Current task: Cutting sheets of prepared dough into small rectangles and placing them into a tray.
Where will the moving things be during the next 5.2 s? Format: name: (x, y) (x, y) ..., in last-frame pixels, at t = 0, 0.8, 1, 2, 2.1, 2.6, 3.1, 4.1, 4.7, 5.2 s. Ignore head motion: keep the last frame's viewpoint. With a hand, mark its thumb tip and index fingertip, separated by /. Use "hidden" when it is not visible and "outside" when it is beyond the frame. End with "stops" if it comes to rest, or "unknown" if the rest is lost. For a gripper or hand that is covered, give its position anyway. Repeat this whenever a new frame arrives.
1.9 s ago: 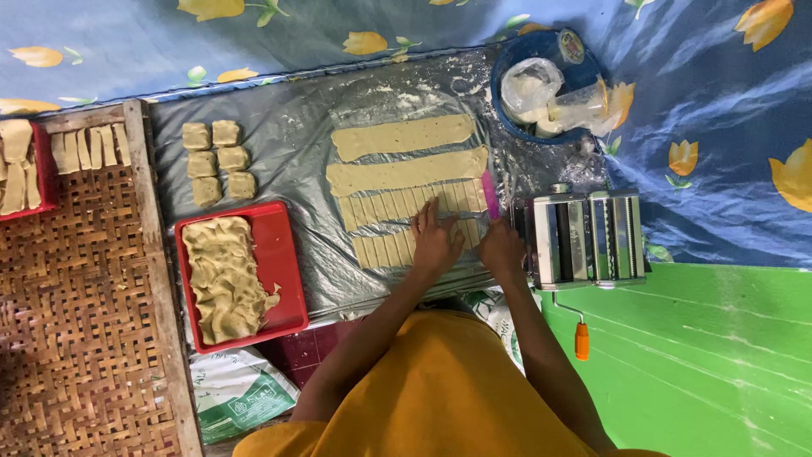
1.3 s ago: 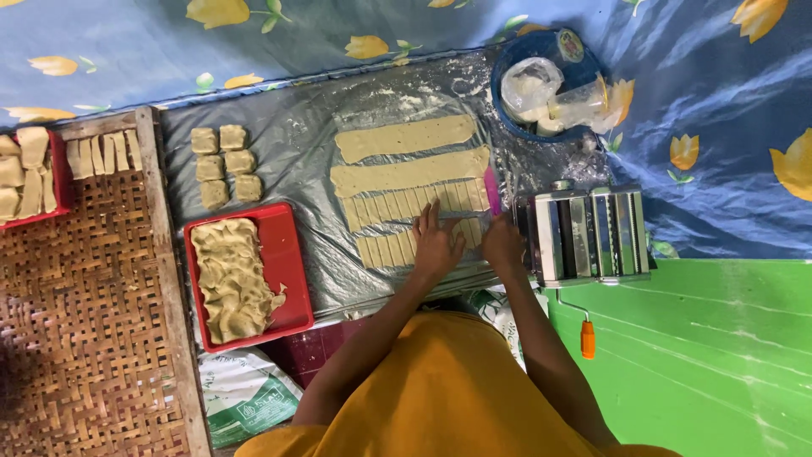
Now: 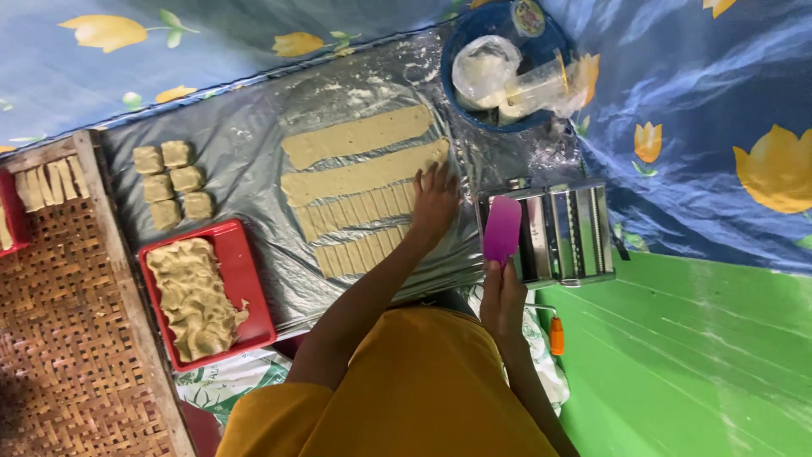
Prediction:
pink plastic spatula: (501, 239) (535, 220) (534, 213) (445, 206) (446, 208) (449, 210) (448, 215) (514, 220) (512, 214) (514, 210)
small dough scraps: hidden (447, 187) (437, 189) (392, 247) (393, 247) (386, 247) (404, 245) hidden hidden hidden
left hand: (459, 202)/(456, 179) (456, 188)/(458, 182) (436, 189)/(438, 184) (395, 250)/(395, 242) (396, 250)/(396, 241) (388, 252)/(390, 244) (391, 243)/(406, 240) (427, 219)/(423, 209) (430, 209)/(428, 210) (419, 202)/(422, 202)
right hand: (498, 263)/(486, 275) (528, 249)/(511, 257) (527, 243)/(509, 254) (448, 231)/(452, 234) (451, 233)/(452, 233) (456, 236)/(456, 236) (451, 245)/(455, 248) (506, 251)/(488, 255) (507, 244)/(489, 248) (509, 241)/(491, 245)

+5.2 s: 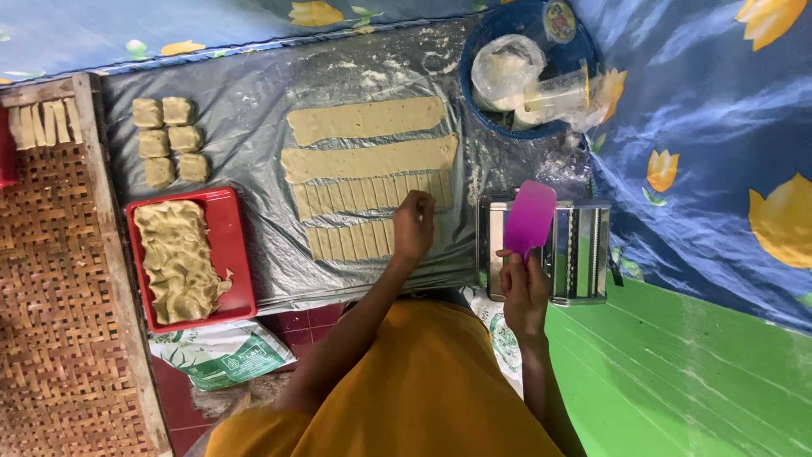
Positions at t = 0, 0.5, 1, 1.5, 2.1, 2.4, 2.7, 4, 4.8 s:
pink plastic spatula: (528, 226) (454, 222) (332, 253) (281, 257) (280, 191) (273, 184) (279, 184) (293, 212) (296, 229)
small dough scraps: hidden (348, 249) (225, 282) (184, 309) hidden hidden hidden hidden hidden
thin dough trimming: (285, 164) (285, 164) (285, 164) (285, 164) (285, 164) (285, 164) (285, 164) (285, 164) (203, 237)
left hand: (431, 202)/(434, 203) (338, 254)/(345, 239) (225, 282)/(214, 272) (194, 304)/(195, 306) (215, 305)/(204, 308) (219, 260)/(219, 260) (250, 212)/(261, 198) (285, 191)/(285, 174) (204, 243)/(199, 235)
right hand: (518, 257)/(498, 257) (450, 255)/(436, 258) (341, 283)/(332, 290) (292, 288)/(289, 295) (278, 209)/(296, 209) (274, 206)/(291, 207) (278, 211)/(297, 209) (291, 237)/(312, 238) (302, 251)/(306, 259)

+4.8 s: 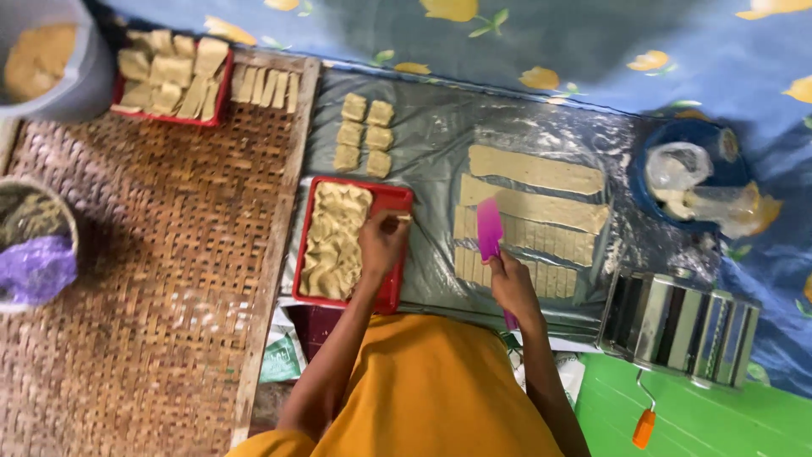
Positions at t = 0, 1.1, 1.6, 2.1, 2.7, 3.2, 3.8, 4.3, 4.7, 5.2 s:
pink plastic spatula: (490, 237) (448, 246) (458, 245) (456, 245) (481, 224) (473, 200) (473, 199) (471, 199) (472, 200) (471, 212)
thin dough trimming: (401, 218) (357, 259) hidden hidden hidden hidden hidden hidden hidden hidden
left hand: (405, 223)/(405, 215) (366, 276)/(361, 270) (362, 271)/(362, 268) (366, 273)/(362, 274) (385, 266)/(379, 259) (452, 234)/(457, 224) (450, 200)/(461, 182) (454, 203)/(465, 185) stops
right hand: (493, 258)/(484, 266) (451, 271)/(445, 274) (460, 269)/(455, 274) (459, 270)/(456, 277) (481, 244)/(481, 251) (471, 216)/(475, 222) (470, 219)/(476, 221) (465, 218)/(471, 224) (466, 219)/(473, 227) (465, 235)/(471, 242)

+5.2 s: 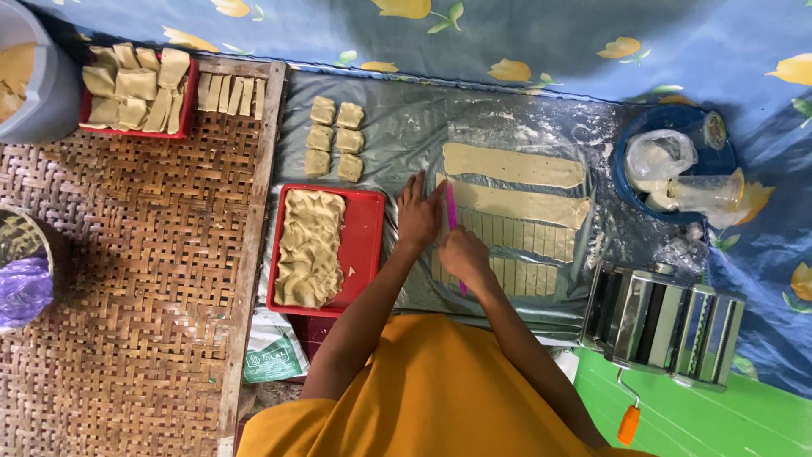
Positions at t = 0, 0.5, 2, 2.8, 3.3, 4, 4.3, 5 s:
left hand: (438, 204)/(446, 184) (434, 207)/(441, 184) (451, 218)/(452, 186) (450, 217)/(453, 187) (447, 216)/(453, 185) (450, 221)/(456, 191) stops
right hand: (445, 238)/(455, 243) (449, 251)/(459, 255) (455, 220)/(461, 229) (451, 243)/(461, 243) (455, 248)/(461, 252) (465, 226)/(471, 230) (464, 227)/(470, 233) (459, 231)/(466, 237)

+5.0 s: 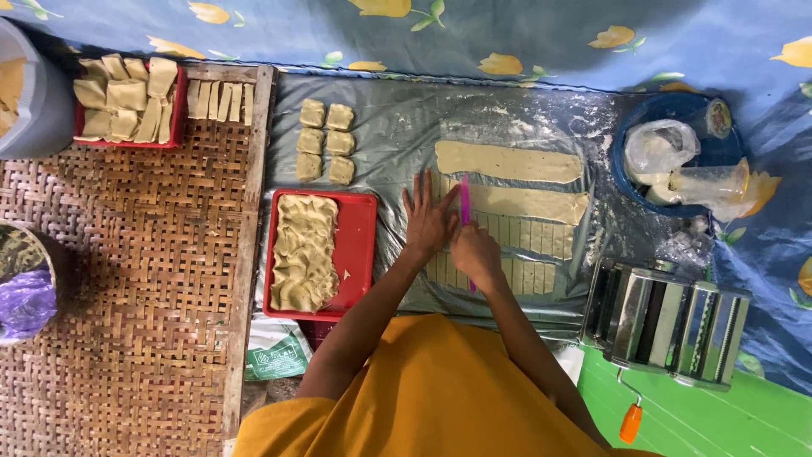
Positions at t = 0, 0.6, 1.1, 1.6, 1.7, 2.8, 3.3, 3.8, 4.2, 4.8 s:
pink plastic spatula: (466, 209) (467, 228) (468, 206) (479, 207) (478, 207) (476, 215) (477, 226) (476, 207) (485, 209) (485, 210)
left hand: (456, 215)/(458, 188) (457, 214)/(458, 188) (454, 215)/(457, 190) (460, 219)/(466, 192) (461, 220)/(467, 193) (461, 220)/(467, 194) (463, 221)/(467, 195) (463, 222)/(467, 198) stops
right hand: (459, 230)/(467, 234) (460, 254)/(471, 257) (460, 232)/(471, 233) (475, 227)/(483, 230) (474, 228)/(484, 231) (465, 240)/(477, 241) (467, 250)/(478, 255) (468, 228)/(478, 234) (485, 228)/(491, 233) (483, 228)/(489, 235)

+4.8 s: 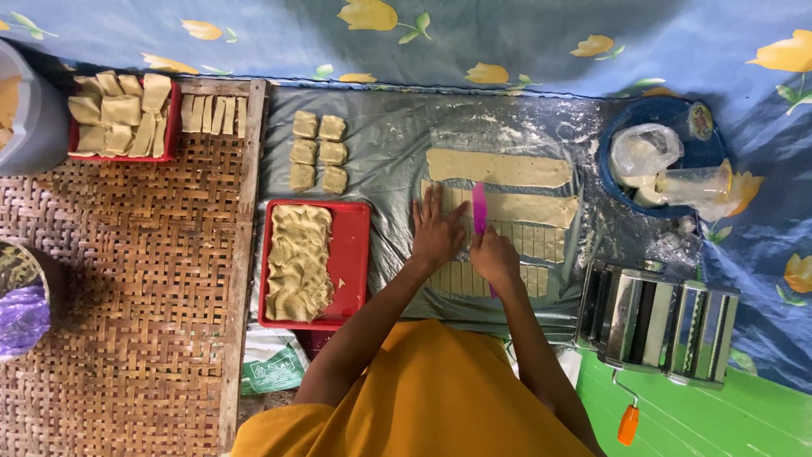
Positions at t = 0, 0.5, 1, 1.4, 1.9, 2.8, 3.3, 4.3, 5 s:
pink plastic spatula: (480, 216) (476, 214) (476, 222) (481, 237) (481, 214) (487, 217) (488, 229) (495, 207) (502, 221)
left hand: (461, 232)/(466, 207) (463, 232)/(468, 207) (466, 233)/(469, 207) (466, 232)/(470, 207) (467, 235)/(472, 208) (472, 236)/(478, 208) (473, 236)/(478, 207) (473, 241)/(475, 214) (482, 242)/(488, 212)
right hand: (478, 233)/(484, 240) (471, 237)/(479, 241) (468, 246)/(480, 247) (474, 258)/(482, 266) (476, 236)/(484, 241) (484, 238)/(493, 242) (482, 251)/(491, 260) (493, 226)/(499, 233) (498, 241)/(503, 247)

